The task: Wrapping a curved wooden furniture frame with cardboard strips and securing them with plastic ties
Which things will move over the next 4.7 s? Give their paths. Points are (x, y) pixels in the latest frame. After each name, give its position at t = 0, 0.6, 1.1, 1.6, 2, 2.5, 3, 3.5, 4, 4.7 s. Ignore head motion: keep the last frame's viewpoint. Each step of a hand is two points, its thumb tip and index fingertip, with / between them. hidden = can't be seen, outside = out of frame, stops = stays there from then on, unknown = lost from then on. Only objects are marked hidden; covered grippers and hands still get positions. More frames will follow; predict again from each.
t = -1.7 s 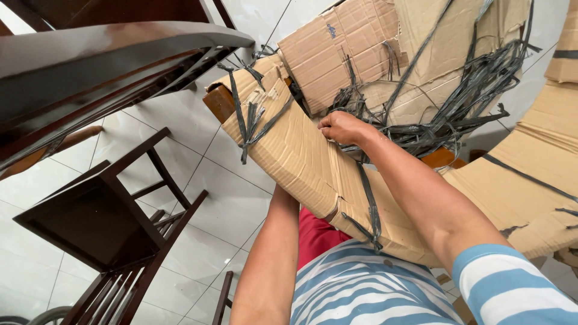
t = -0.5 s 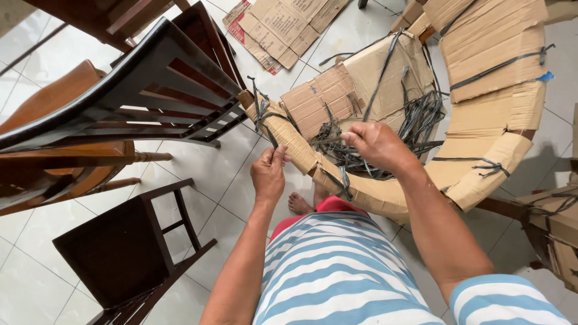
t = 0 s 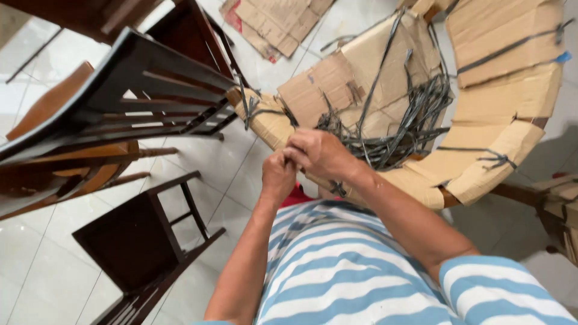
black plastic tie: (291, 155) (295, 137) (300, 137) (280, 150) (280, 149) (278, 145) (285, 157) (289, 161) (289, 156) (295, 152)
left hand: (291, 155)/(291, 163) (287, 142)/(290, 153) (285, 148)/(286, 147) (280, 144)/(284, 147) (274, 138)/(274, 137) (277, 141)/(271, 127) (278, 153)/(277, 154) (290, 165)/(287, 168) (281, 167)/(283, 170) (281, 161)/(286, 167)
right hand: (287, 150)/(290, 152) (308, 121)/(311, 124) (328, 114)/(330, 123) (287, 156)/(281, 139) (282, 155)/(280, 142) (284, 155)/(287, 155) (287, 158)/(292, 162) (289, 157)/(291, 161) (298, 144)/(302, 145) (316, 143)/(322, 148)

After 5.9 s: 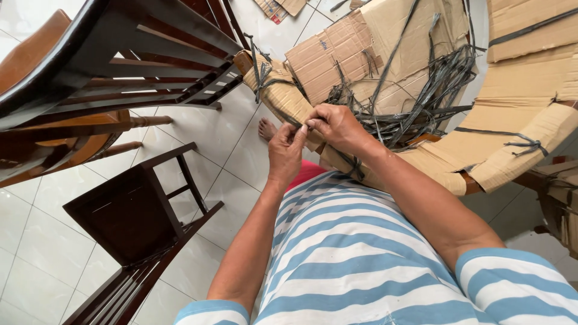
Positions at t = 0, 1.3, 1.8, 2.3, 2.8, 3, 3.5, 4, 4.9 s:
left hand: (304, 127)/(306, 129) (301, 138)/(290, 118) (300, 134)/(301, 131) (304, 137)/(301, 138) (298, 151)/(295, 153) (297, 153)/(294, 154) (268, 207)/(267, 210) (287, 190)/(287, 192) unknown
right hand: (309, 122)/(307, 124) (309, 133)/(308, 132) (309, 131)/(305, 136) (307, 131)/(305, 132) (312, 121)/(317, 123) (312, 119)/(318, 121) (326, 169)/(326, 138) (355, 179)/(352, 162) (346, 246)/(333, 238)

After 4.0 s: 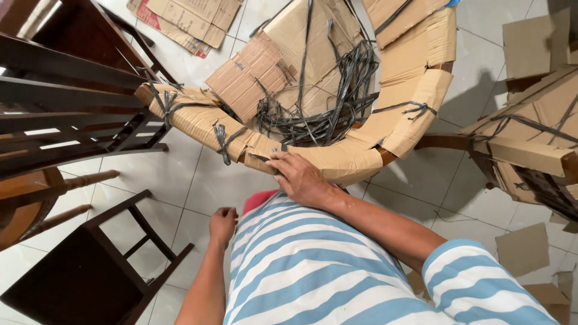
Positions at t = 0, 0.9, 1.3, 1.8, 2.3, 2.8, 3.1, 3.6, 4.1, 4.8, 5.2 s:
black plastic tie: hidden hidden hidden hidden hidden hidden (352, 127) (346, 59) outside (422, 11) (452, 84)
right hand: (276, 177)/(268, 161) (290, 245)/(275, 240) (354, 204)/(340, 201) (427, 158)/(415, 160) (412, 118)/(401, 122) (359, 126)/(338, 124) (365, 123)/(355, 127) (368, 59)/(379, 53) outside outside (461, 89)/(462, 85)

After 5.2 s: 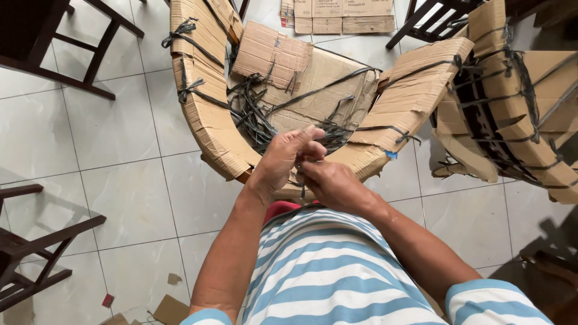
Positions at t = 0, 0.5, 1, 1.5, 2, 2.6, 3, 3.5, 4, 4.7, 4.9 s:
black plastic tie: (300, 166) (312, 168) (278, 172) (290, 171) (258, 187) (258, 187) (264, 183) (325, 170) (451, 124) (451, 102) (428, 117)
left hand: (308, 124)/(323, 132) (311, 178)/(313, 188) (269, 155)/(284, 156) (301, 182)/(308, 191) (282, 195)/(281, 201) (251, 181)/(259, 178) (226, 174)/(235, 187) (263, 152)/(275, 154) (357, 98)/(365, 103) (405, 69)/(396, 91) (406, 92)/(411, 95)
right hand: (303, 179)/(308, 179) (315, 146)/(299, 145) (288, 191)/(290, 194) (292, 162)/(285, 139) (265, 183)/(255, 193) (266, 188)/(267, 199) (286, 180)/(284, 189) (368, 177)/(367, 182) (485, 132)/(481, 136) (471, 108)/(466, 111) (432, 121)/(429, 125)

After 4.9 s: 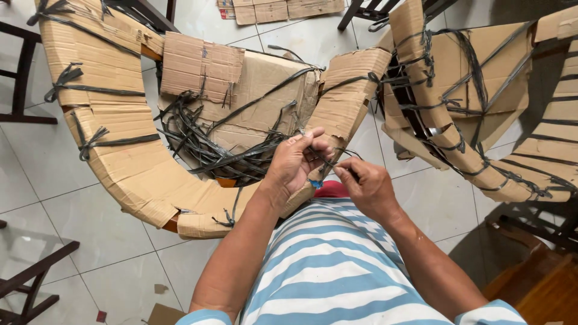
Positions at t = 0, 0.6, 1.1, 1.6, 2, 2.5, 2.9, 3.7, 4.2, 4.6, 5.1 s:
black plastic tie: (336, 158) (325, 179) (334, 185) (325, 197) (286, 207) (305, 198) (317, 142) (374, 118) (351, 120) (343, 117) (367, 109)
left hand: (314, 131)/(323, 130) (279, 118)/(283, 117) (293, 117)/(291, 122) (297, 125)/(295, 124) (299, 127)/(296, 128) (282, 130)/(278, 133) (291, 123)/(286, 127) (357, 105)/(361, 117) (403, 138)/(412, 150) (384, 123)/(387, 135) (349, 112)/(351, 112)
right hand: (337, 167)/(335, 170) (389, 206)/(378, 210) (400, 190)/(394, 196) (382, 201)/(376, 204) (370, 181)/(363, 184) (331, 128)/(331, 115) (327, 143)/(324, 149) (381, 135)/(379, 142) (379, 149)/(369, 117) (370, 125)/(361, 125) (377, 115)/(368, 111)

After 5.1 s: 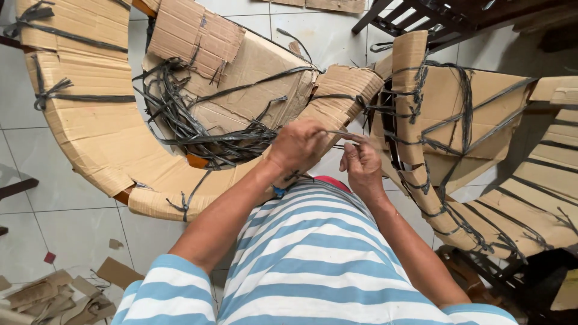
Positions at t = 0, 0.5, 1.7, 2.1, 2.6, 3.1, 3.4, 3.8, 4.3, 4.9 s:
black plastic tie: (341, 135) (302, 124) (333, 160) (346, 148) (342, 141) (340, 136) (334, 141) (326, 140) (318, 144) (324, 141)
left hand: (324, 132)/(326, 132) (264, 90)/(266, 93) (325, 126)/(324, 132) (345, 149)/(346, 148) (345, 146)/(343, 148) (338, 134)/(333, 140) (335, 131)/(331, 136) (321, 132)/(320, 141) (316, 134)/(316, 142) (326, 152)/(324, 149)
right hand: (349, 143)/(342, 136) (373, 147)/(367, 141) (358, 181)/(355, 181) (349, 157)/(351, 160) (351, 143)/(350, 133) (345, 145)/(345, 138) (333, 149)/(339, 138) (330, 151)/(329, 141) (326, 153)/(319, 148) (331, 144)/(326, 145)

